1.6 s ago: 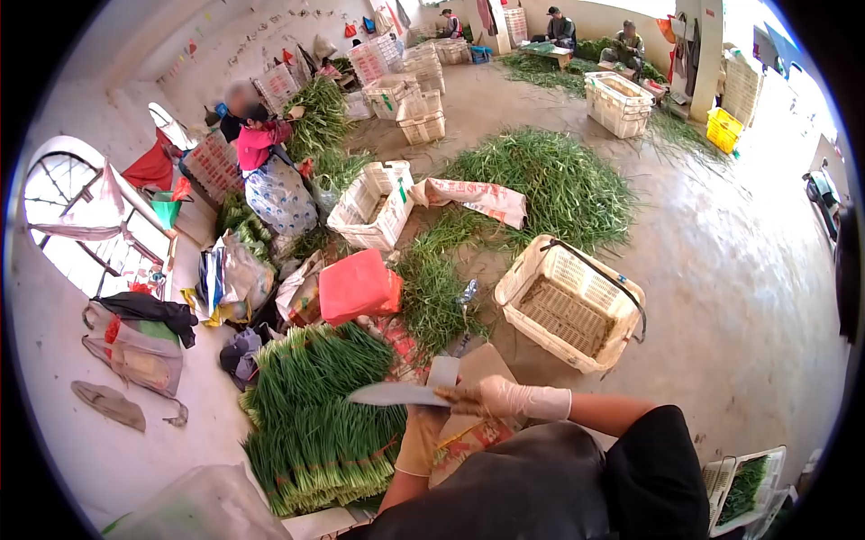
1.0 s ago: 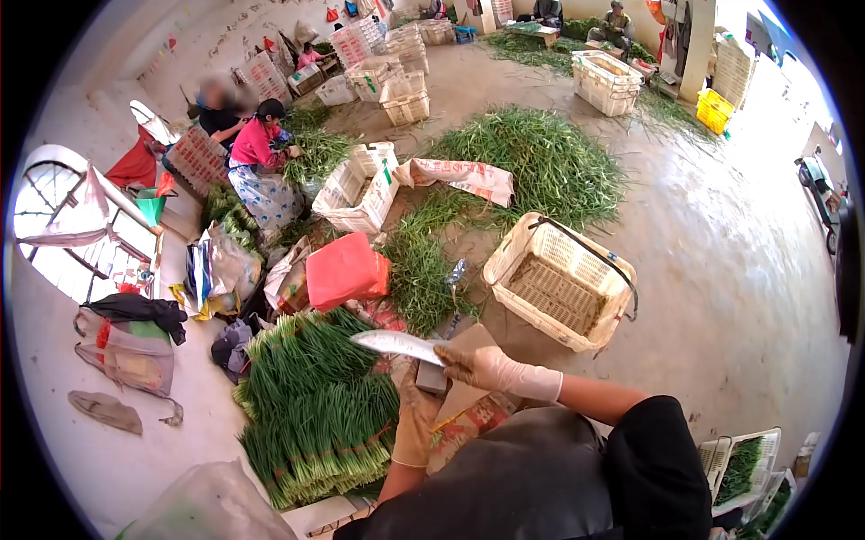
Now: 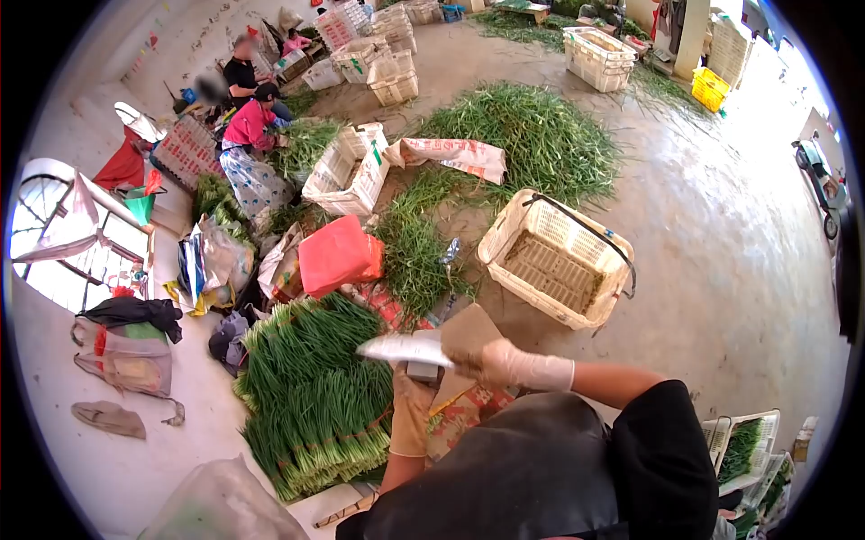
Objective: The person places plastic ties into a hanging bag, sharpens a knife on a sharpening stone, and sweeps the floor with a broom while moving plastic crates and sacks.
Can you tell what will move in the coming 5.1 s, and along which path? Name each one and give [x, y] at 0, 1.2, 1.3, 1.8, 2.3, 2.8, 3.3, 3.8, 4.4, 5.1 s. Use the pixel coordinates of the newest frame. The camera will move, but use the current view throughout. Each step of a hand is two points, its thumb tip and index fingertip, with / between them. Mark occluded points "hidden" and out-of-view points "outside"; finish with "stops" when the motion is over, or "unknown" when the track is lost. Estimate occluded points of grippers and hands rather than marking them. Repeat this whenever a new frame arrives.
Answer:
broad knife with yellow handle: [419, 351] [441, 297] [423, 329] [419, 344] [413, 347] [417, 340] [424, 338] [417, 335] [409, 352] [413, 340]
right hand: [461, 384]/[444, 364] [475, 315]/[476, 315] [463, 343]/[458, 346] [449, 368]/[463, 363] [444, 371]/[456, 357] [448, 355]/[464, 350] [455, 360]/[470, 352] [444, 356]/[461, 352] [441, 371]/[458, 363] [437, 364]/[453, 356]

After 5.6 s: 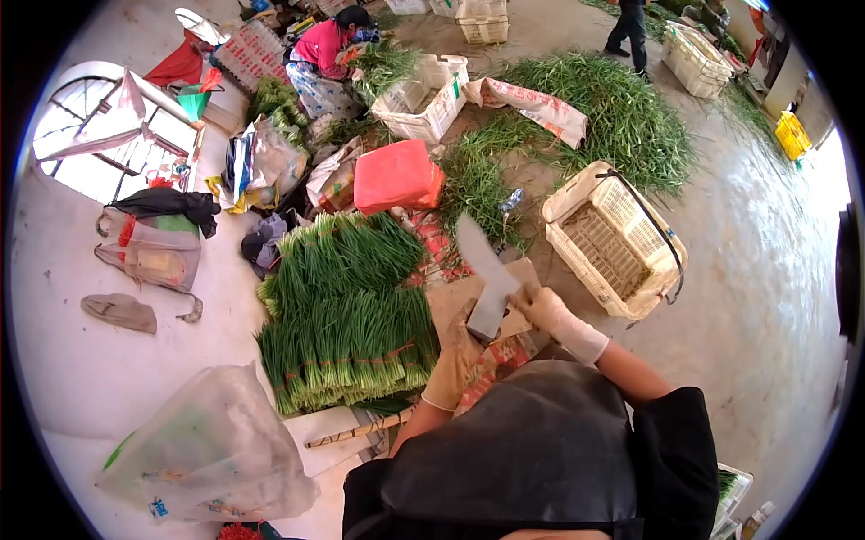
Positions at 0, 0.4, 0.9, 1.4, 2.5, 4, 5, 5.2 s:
broad knife with yellow handle: [491, 267] [478, 291] [478, 299] [478, 298] [494, 264] [504, 270] [495, 289] [497, 294]
gray sharpening stone: [488, 312] [488, 317] [478, 315] [475, 308] [493, 310] [502, 311] [514, 303] [510, 301]
left hand: [470, 299]/[490, 296] [468, 302]/[486, 297] [457, 303]/[474, 297] [454, 301]/[471, 295] [472, 301]/[490, 296] [479, 298]/[498, 295] [492, 292]/[512, 292] [493, 289]/[513, 285]
right hand: [507, 305]/[522, 305] [506, 316]/[521, 313] [513, 330]/[527, 323] [514, 329]/[528, 321] [514, 293]/[531, 291] [525, 306]/[542, 302] [532, 315]/[546, 312] [536, 326]/[551, 318]

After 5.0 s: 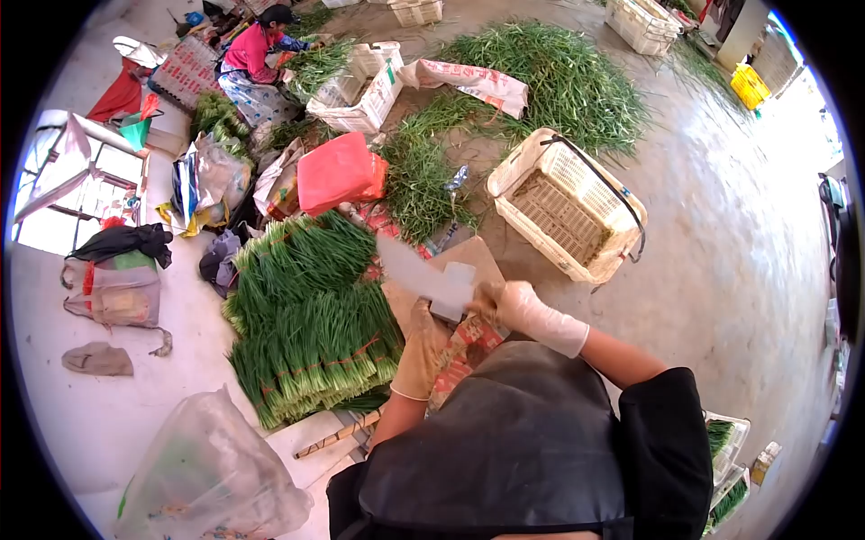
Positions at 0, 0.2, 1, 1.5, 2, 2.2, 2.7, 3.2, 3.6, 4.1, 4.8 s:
broad knife with yellow handle: [430, 281] [432, 286] [439, 290] [442, 282] [433, 270] [470, 225] [414, 251] [411, 268] [382, 297] [343, 333] [341, 336]
gray sharpening stone: [453, 292] [447, 291] [443, 287] [448, 283] [449, 284] [458, 294] [450, 288] [447, 285] [443, 283] [403, 313] [406, 336]
left hand: [427, 284]/[450, 280] [427, 281]/[448, 274] [418, 283]/[440, 276] [426, 274]/[448, 267] [430, 269]/[453, 264] [436, 282]/[460, 277] [430, 275]/[454, 270] [424, 275]/[442, 267] [421, 277]/[438, 273] [383, 317]/[399, 308] [388, 345]/[398, 333]
right hand: [472, 302]/[489, 296] [476, 314]/[494, 302] [484, 319]/[500, 308] [483, 314]/[499, 302] [474, 305]/[493, 293] [494, 258]/[510, 249] [471, 283]/[463, 258] [468, 296]/[460, 273] [461, 305]/[451, 282] [432, 337]/[419, 316] [427, 338]/[413, 326]

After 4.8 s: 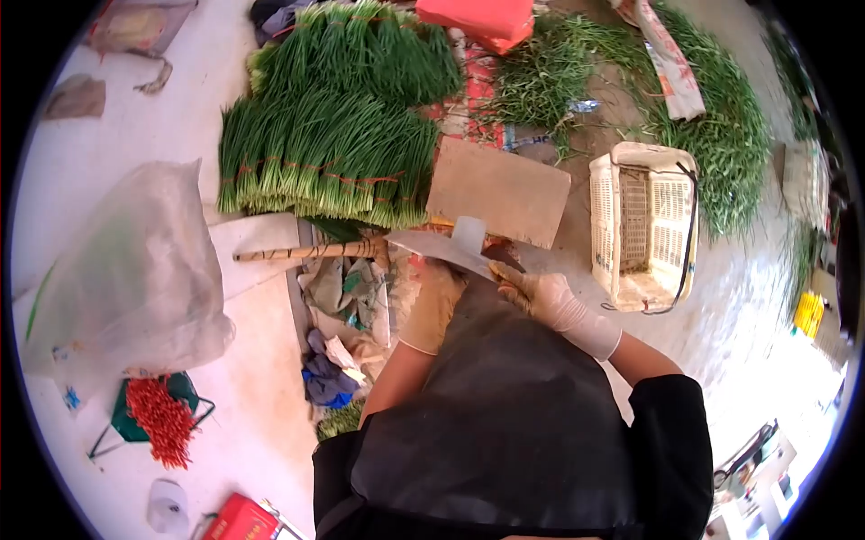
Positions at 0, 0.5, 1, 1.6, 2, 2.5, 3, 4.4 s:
broad knife with yellow handle: [451, 252] [420, 217] [378, 361] [383, 390] [415, 386] [487, 246] [430, 280] hidden
gray sharpening stone: [466, 240] [450, 266] [425, 314] [429, 359] [442, 367] [470, 385] [384, 371] hidden
left hand: [439, 234]/[459, 230] [424, 269]/[441, 256] [407, 320]/[416, 303] [408, 365]/[415, 349] [426, 375]/[432, 358] [452, 379]/[458, 378] [385, 371]/[363, 380] [205, 421]/[200, 408]
right hand: [508, 283]/[501, 255] [489, 249]/[483, 225] [441, 327]/[465, 331] [441, 359]/[469, 361] [461, 359]/[456, 345] [506, 249]/[501, 240] [379, 369]/[381, 359] [142, 397]/[140, 389]

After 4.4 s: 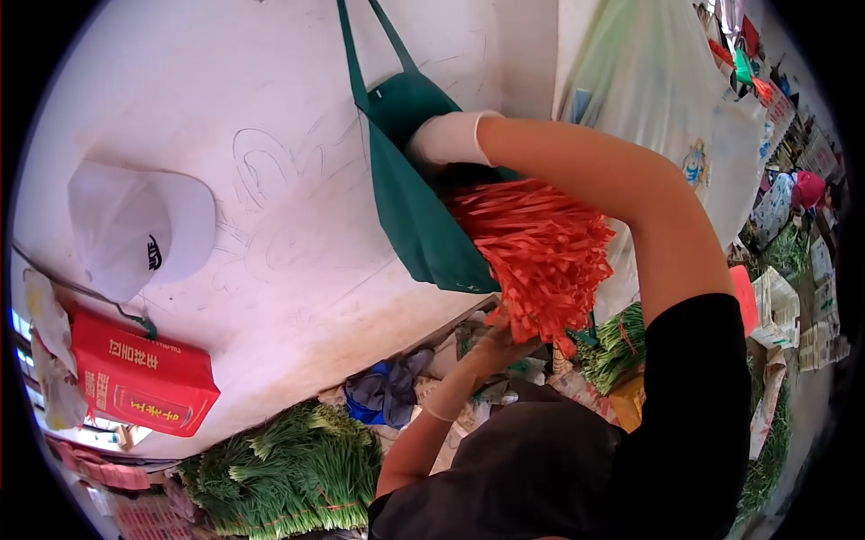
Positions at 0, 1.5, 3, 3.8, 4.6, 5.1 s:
broad knife with yellow handle: hidden hidden hidden [688, 399] [722, 402] [681, 379]
dark green tote bag: [426, 196] [438, 180] [490, 263] stops
bunch of red plastic ties: [541, 254] [408, 30] hidden hidden hidden hidden
brown wooden board: [663, 414] [663, 414] [663, 414] [659, 415] [695, 418] [653, 417]
yellow plastic crate: [627, 401] [627, 401] [627, 401] [627, 401] [627, 401] [614, 415]
left hand: [538, 341]/[540, 322] [497, 313]/[494, 284] [624, 459]/[620, 456] [652, 421]/[644, 428] [703, 419]/[697, 422] [647, 432]/[639, 430]
right hand: [433, 168]/[431, 160] outside [654, 448]/[657, 448] [692, 406]/[692, 409] [717, 418]/[715, 426] [685, 398]/[681, 398]

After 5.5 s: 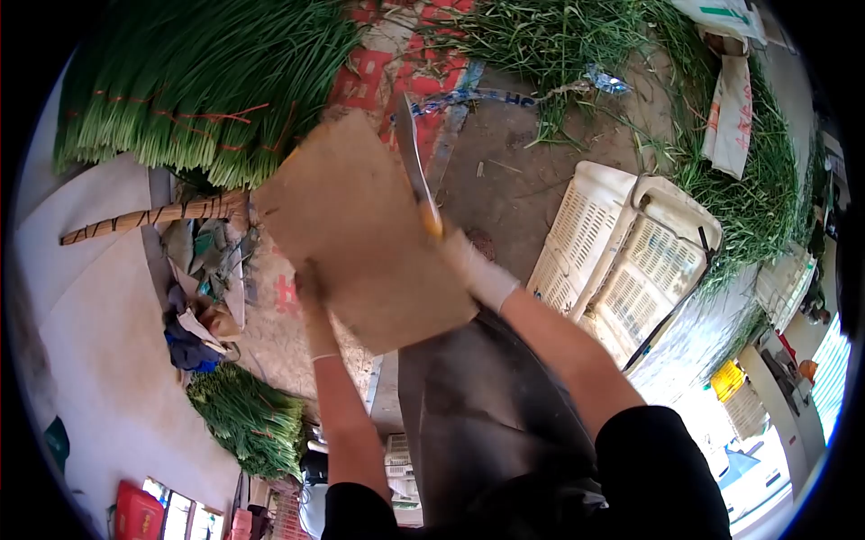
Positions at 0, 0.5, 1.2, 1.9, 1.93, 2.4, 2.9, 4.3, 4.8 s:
broad knife with yellow handle: [416, 173] [452, 265] [338, 310] [346, 312] [346, 312] [346, 312] [346, 312] hidden hidden
brown wooden board: [365, 232] [364, 277] [352, 284] stops
yellow plastic crate: [344, 209] [387, 189] [384, 247] stops
cream plastic crate with black handle: [626, 263] [626, 263] [626, 263] [633, 328] [634, 335] [617, 422] [576, 463] [749, 322] [749, 322]
white woven sack with red print: [729, 112] [729, 112] [729, 112] [729, 112] [729, 112] [729, 112] [729, 112] [734, 109] [785, 168]
left hand: [305, 260]/[308, 254] [301, 263]/[296, 255] [372, 314]/[352, 297] [368, 399]/[354, 383] [380, 406]/[368, 391] [384, 454]/[378, 443] [385, 431]/[386, 423] [708, 227]/[696, 229] [736, 158]/[724, 163]
right hand: [425, 237]/[426, 216] [459, 314]/[470, 297] [551, 298]/[582, 296] [627, 389]/[635, 382] [634, 392]/[641, 386] [626, 455]/[633, 450] [530, 455]/[526, 451] [736, 168]/[732, 184] [794, 232]/[788, 232]

